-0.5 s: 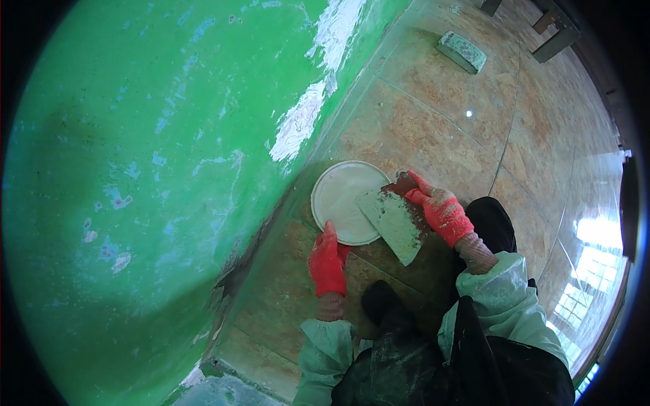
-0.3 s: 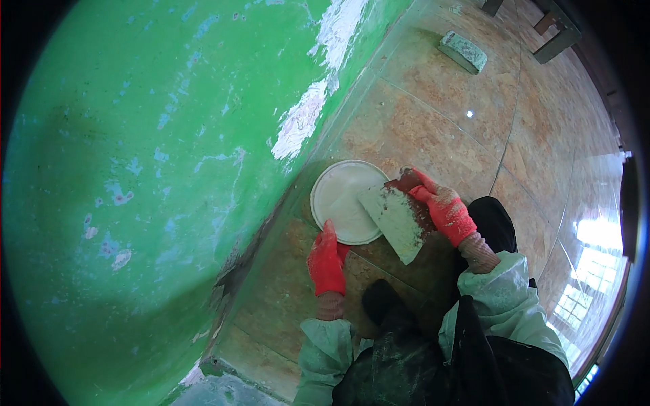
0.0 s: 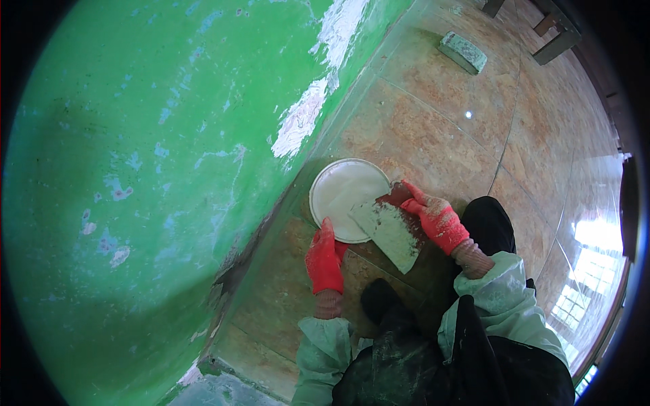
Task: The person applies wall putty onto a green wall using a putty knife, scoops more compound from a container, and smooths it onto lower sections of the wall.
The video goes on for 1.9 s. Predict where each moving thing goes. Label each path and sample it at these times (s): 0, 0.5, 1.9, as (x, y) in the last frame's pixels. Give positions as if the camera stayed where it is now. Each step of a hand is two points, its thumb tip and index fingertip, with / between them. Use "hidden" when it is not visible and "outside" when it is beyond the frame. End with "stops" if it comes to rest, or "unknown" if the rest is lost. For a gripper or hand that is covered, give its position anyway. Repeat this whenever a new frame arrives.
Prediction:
wide putty knife with reddish-brown grip: (391, 225) (390, 235) (344, 179)
round white putty container: (349, 198) (349, 199) (357, 232)
left hand: (324, 225)/(331, 219) (324, 226)/(331, 219) (331, 236)/(341, 232)
right hand: (410, 206)/(405, 182) (408, 215)/(405, 192) (365, 163)/(372, 168)

